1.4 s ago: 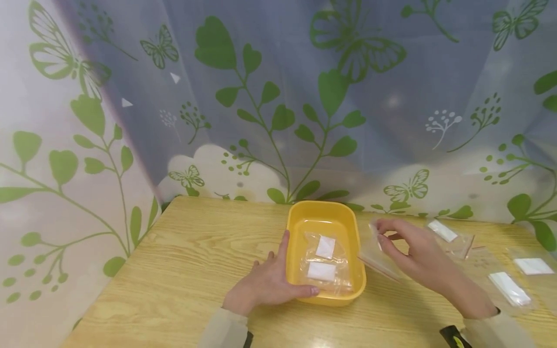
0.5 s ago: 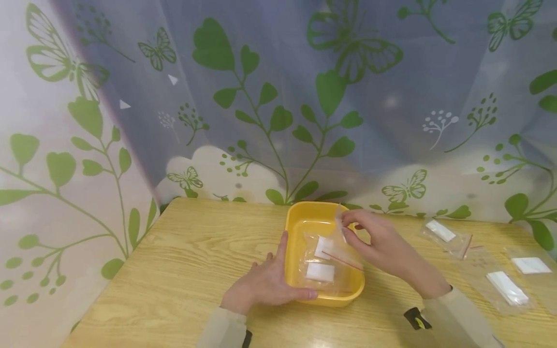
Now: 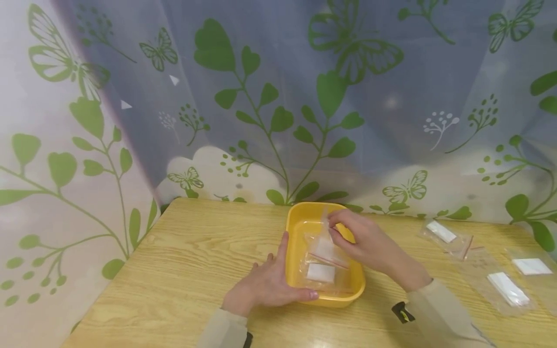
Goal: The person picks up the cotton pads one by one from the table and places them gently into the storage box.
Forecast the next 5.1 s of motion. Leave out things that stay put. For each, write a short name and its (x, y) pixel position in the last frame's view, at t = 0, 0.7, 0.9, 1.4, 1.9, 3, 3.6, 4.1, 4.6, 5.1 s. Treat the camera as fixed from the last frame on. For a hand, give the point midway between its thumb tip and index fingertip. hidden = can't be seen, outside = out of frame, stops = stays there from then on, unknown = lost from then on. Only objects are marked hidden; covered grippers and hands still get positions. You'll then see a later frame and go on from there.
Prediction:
small clear zip bag with cotton pad: (326, 244) (312, 247) stops
right hand: (328, 228) (331, 236) (341, 236) (360, 236) (379, 243) (418, 242) (428, 243) (443, 250) (462, 258) (472, 270)

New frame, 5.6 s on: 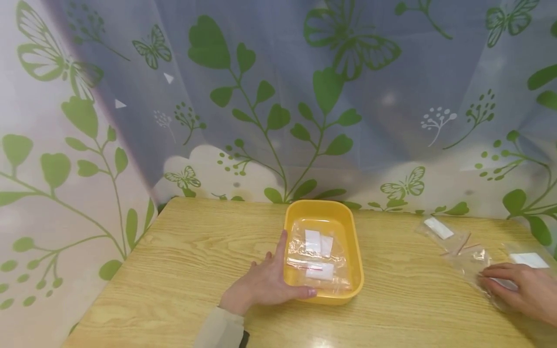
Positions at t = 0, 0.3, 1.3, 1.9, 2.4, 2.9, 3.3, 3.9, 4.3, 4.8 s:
clear zip bag with thick cotton pad: (492, 278) (487, 277) (480, 276) (475, 274) (438, 254) (415, 239) (401, 235) (380, 233) (364, 233) (344, 233)
right hand: (469, 273) (463, 269) (462, 270) (459, 264) (430, 252) (413, 243) (402, 240) (380, 239) (367, 238) (347, 235)

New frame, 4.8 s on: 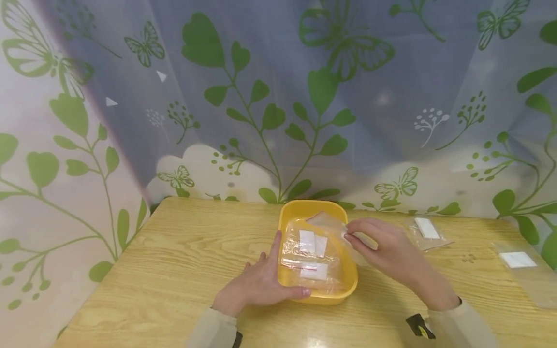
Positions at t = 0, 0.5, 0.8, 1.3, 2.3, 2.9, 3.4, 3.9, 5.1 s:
clear zip bag with thick cotton pad: (339, 233) (325, 232) (317, 234) (317, 236) (322, 260) stops
right hand: (341, 235) (327, 233) (320, 232) (321, 233) (346, 231) (368, 233) (383, 235) (401, 233) (417, 224)

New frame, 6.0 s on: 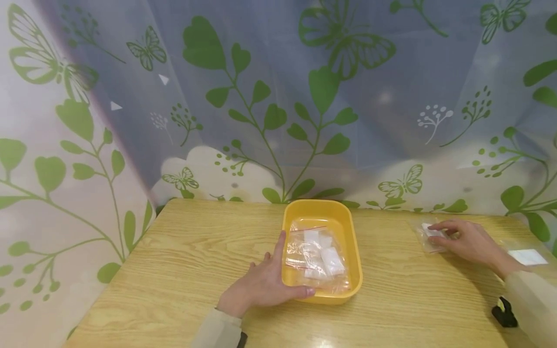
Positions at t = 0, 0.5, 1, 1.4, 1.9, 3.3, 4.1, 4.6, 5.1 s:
small clear zip bag with cotton pad: (433, 235) (431, 235) (430, 234) (430, 233) (425, 234) (414, 237) (397, 238) (383, 239) (367, 241)
right hand: (421, 232) (424, 234) (423, 233) (422, 232) (420, 234) (406, 235) (391, 237) (380, 239) (364, 242)

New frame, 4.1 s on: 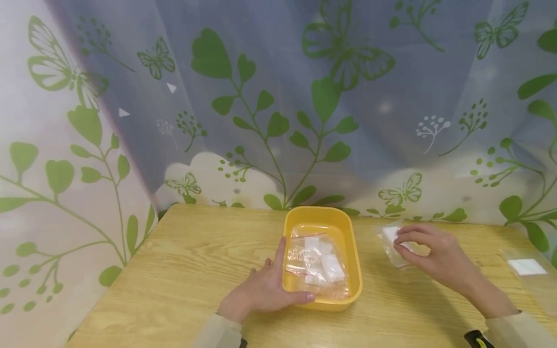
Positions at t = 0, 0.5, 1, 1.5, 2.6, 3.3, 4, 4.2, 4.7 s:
small clear zip bag with cotton pad: (396, 244) (382, 245) (367, 247) (351, 241) (332, 237) (326, 233) (319, 248) stops
right hand: (391, 243) (379, 245) (364, 248) (347, 244) (329, 239) (323, 232) (329, 227) (335, 228) (355, 232)

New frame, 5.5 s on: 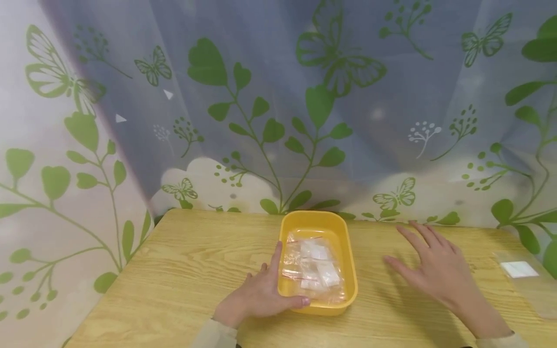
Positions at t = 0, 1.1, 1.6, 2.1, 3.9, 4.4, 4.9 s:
large clear zip bag with cotton pad: (520, 272) (520, 272) (520, 272) hidden (504, 283) (495, 290) (491, 290)
right hand: (385, 239) (421, 243) (439, 246) (461, 252) (479, 279) (477, 285) (475, 282)

